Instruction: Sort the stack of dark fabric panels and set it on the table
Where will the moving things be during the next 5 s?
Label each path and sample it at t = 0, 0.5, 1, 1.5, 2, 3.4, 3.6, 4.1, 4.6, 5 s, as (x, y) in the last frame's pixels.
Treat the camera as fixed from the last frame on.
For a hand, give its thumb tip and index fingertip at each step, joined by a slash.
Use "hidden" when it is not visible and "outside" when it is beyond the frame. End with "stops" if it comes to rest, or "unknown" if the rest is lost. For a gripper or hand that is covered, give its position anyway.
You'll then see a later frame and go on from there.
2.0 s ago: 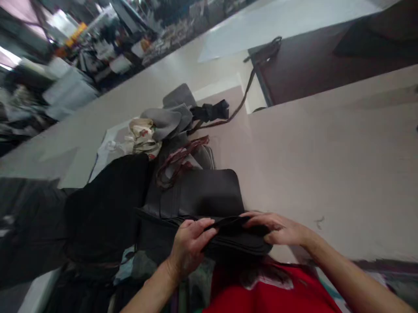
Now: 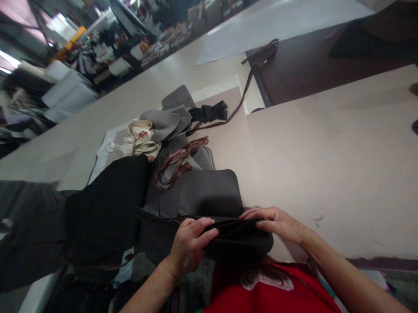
stack of dark fabric panels: (209, 217) (210, 216) (211, 216) (210, 217) (210, 217) (208, 218) (208, 220) (203, 220) (202, 226) (200, 224)
left hand: (205, 235)/(218, 230) (208, 232)/(221, 228) (206, 231)/(220, 226) (204, 237)/(220, 226) (206, 238)/(222, 233) (176, 247)/(190, 237) (174, 248)/(187, 240) (183, 249)/(188, 250) (189, 248)/(192, 237) (191, 240)/(198, 238)
right hand: (256, 228)/(243, 223) (248, 207)/(245, 201) (269, 237)/(260, 220) (255, 213)/(255, 222) (241, 219)/(238, 202) (235, 217)/(237, 220) (235, 215)/(236, 214) (231, 208)/(232, 201) (239, 210)/(242, 202) (243, 262)/(240, 240)

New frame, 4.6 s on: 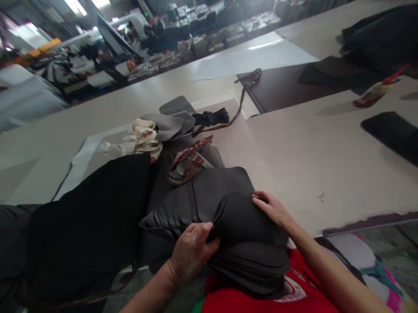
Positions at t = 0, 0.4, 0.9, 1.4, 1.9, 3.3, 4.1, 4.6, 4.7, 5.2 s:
right hand: (253, 200)/(253, 195) (276, 238)/(265, 223) (272, 233)/(270, 241) (277, 250)/(268, 250) (281, 267)/(269, 253) (278, 251)/(271, 253) (272, 243)/(274, 249) (278, 240)/(268, 246) (282, 250)/(267, 244) (272, 235)/(266, 237)

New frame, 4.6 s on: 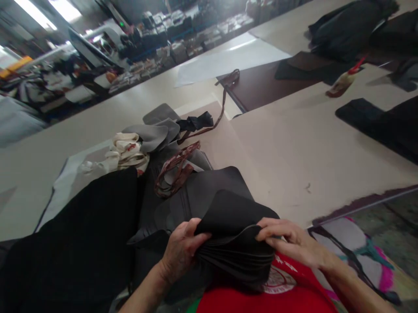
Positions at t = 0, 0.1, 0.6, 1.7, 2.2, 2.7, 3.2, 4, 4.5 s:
left hand: (206, 245)/(213, 234) (205, 245)/(213, 234) (205, 246)/(213, 235) (203, 246)/(213, 234) (203, 246)/(213, 234) (202, 247)/(212, 235) (203, 246)/(212, 234) (205, 248)/(211, 244) (209, 252)/(208, 258)
right hand: (268, 239)/(260, 246) (272, 249)/(259, 244) (263, 235)/(257, 237) (271, 245)/(263, 255) (268, 248)/(262, 255) (270, 243)/(264, 254) (263, 259)/(256, 253) (253, 250)/(248, 195) (254, 253)/(238, 199)

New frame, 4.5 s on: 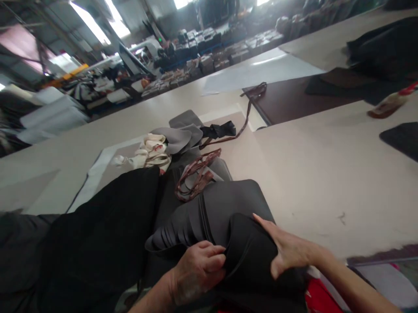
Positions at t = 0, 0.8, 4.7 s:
stack of dark fabric panels: (227, 233) (229, 233) (306, 197)
left hand: (225, 269)/(222, 275) (227, 270)/(224, 273) (127, 227)/(120, 220)
right hand: (272, 281)/(255, 215) (283, 285)/(263, 221) (338, 202)/(334, 201)

